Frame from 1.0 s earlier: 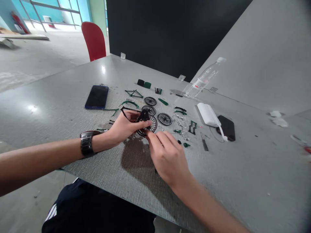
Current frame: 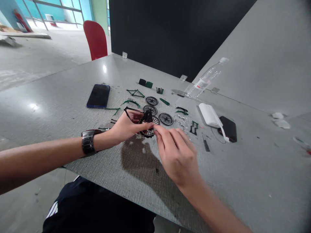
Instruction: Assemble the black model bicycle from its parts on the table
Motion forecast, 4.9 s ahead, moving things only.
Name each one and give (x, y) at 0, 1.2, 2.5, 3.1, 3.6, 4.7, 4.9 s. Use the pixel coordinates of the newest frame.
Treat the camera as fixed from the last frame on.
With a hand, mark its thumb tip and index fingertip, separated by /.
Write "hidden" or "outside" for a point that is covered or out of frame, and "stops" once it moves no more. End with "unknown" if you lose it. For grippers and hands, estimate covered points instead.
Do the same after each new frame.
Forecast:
left hand: (156, 125)/(152, 122) (158, 128)/(150, 126) (154, 126)/(150, 126) (156, 126)/(153, 127) (156, 123)/(151, 127) (158, 135)/(158, 129) (159, 134)/(157, 131)
right hand: (159, 135)/(155, 126) (159, 133)/(158, 135) (161, 134)/(153, 132) (160, 134)/(157, 132) (160, 134)/(154, 136) (164, 137)/(160, 138) (164, 138)/(161, 139)

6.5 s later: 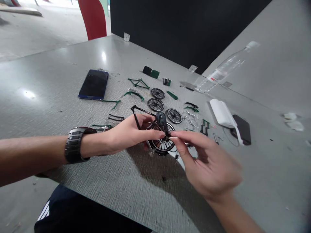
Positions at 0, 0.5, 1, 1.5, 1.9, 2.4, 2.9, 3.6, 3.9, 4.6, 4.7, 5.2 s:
black model bicycle frame with rear wheel: (160, 129) (159, 130) (159, 130) (160, 130) (160, 131) (160, 132) (161, 133) (161, 135) stops
left hand: (170, 135)/(166, 135) (167, 133)/(166, 136) (168, 130)/(166, 136) (168, 131)/(167, 136) (169, 131)/(171, 136) (170, 131)/(169, 136) (170, 134)/(170, 137) (167, 137)/(171, 135) (170, 139)/(171, 139) (169, 139)/(173, 138) (169, 138)/(172, 138) (168, 139)/(170, 139)
right hand: (176, 141)/(175, 134) (172, 137)/(174, 133) (171, 136)/(174, 130) (173, 134)/(176, 129) (173, 134)/(175, 131) (171, 134)/(174, 130) (173, 135)/(177, 132) (172, 140)/(176, 139) (171, 140)/(176, 136) (176, 144)/(176, 142) (176, 143)/(176, 139) (175, 143)/(177, 140)

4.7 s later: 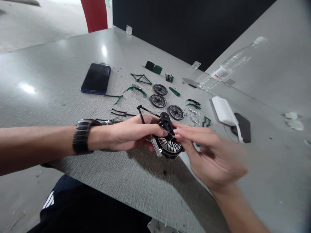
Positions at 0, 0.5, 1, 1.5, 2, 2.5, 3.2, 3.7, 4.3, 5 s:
left hand: (172, 133)/(175, 133) (171, 134)/(173, 134) (170, 136)/(174, 137) (171, 135)/(169, 138) (171, 133)/(170, 136) (169, 127)/(168, 135) (167, 123)/(167, 134) (167, 124)/(168, 134) (169, 125)/(168, 134) (169, 128)/(169, 138)
right hand: (178, 138)/(180, 134) (177, 138)/(180, 134) (178, 142)/(180, 137) (180, 138)/(182, 137) (177, 137)/(181, 134) (176, 130)/(179, 126) (175, 124)/(177, 121) (174, 124)/(178, 122) (174, 123)/(176, 125) (176, 125)/(180, 126)

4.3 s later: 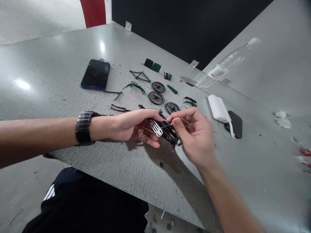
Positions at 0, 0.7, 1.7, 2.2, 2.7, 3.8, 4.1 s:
black model bicycle frame with rear wheel: (163, 128) (162, 128) (161, 127) (161, 126) (160, 126) (160, 127) (163, 121)
left hand: (166, 120)/(165, 128) (166, 122)/(166, 131) (167, 122)/(165, 129) (163, 123)/(164, 127) (162, 125)/(164, 128) (160, 125)/(163, 129) (165, 123)/(171, 127)
right hand: (171, 117)/(173, 119) (172, 119)/(176, 120) (170, 120)/(174, 121) (170, 122)/(173, 123) (170, 125)/(171, 124) (169, 128)/(171, 126) (174, 130)/(175, 129)

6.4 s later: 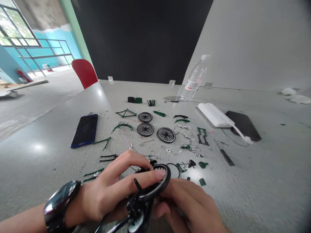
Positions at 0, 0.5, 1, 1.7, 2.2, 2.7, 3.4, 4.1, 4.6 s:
black model bicycle frame with rear wheel: (143, 199) (142, 200) (139, 185) (139, 184) (140, 197) (139, 196) (139, 206) (137, 203) (136, 203)
small silver axle pin: hidden hidden (159, 187) (158, 188) (159, 199) (159, 198) (161, 204) (163, 212) (159, 209)
left hand: (146, 192)/(163, 174) (142, 196)/(158, 175) (146, 186)/(158, 167) (140, 182)/(157, 166) (139, 214)/(158, 172) (140, 211)/(155, 172) (149, 219)/(162, 186) (142, 206)/(156, 179) (148, 228)/(157, 183)
right hand: (161, 201)/(156, 208) (157, 204)/(157, 210) (157, 191)/(161, 198) (152, 196)/(163, 191) (160, 203)/(164, 184) (162, 198)/(162, 185) (156, 232)/(167, 197) (154, 218)/(166, 199) outside/(161, 201)

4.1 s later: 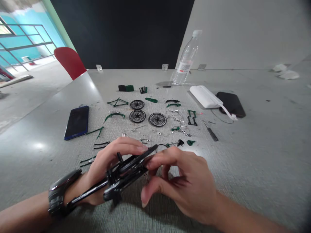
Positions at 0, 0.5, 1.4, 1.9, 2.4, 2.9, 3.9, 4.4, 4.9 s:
black model bicycle frame with rear wheel: (124, 175) (122, 174) (122, 170) (121, 176) (123, 179) (117, 185) (117, 184) (118, 176) (118, 170)
small silver axle pin: (147, 179) (143, 177) (141, 164) (142, 169) (143, 174) (144, 180) (143, 182) (143, 177) (143, 174)
left hand: (131, 177)/(140, 154) (132, 191)/(140, 157) (131, 169)/(139, 148) (130, 169)/(139, 146) (129, 172)/(142, 147) (132, 174)/(144, 153) (133, 177)/(145, 150) (133, 172)/(143, 145) (131, 173)/(143, 148)
right hand: (139, 184)/(149, 169) (134, 199)/(146, 171) (139, 173)/(147, 174) (143, 170)/(138, 172) (142, 171)/(133, 172) (137, 192)/(142, 165) (134, 201)/(150, 174) (135, 192)/(157, 175) (134, 188)/(154, 176)

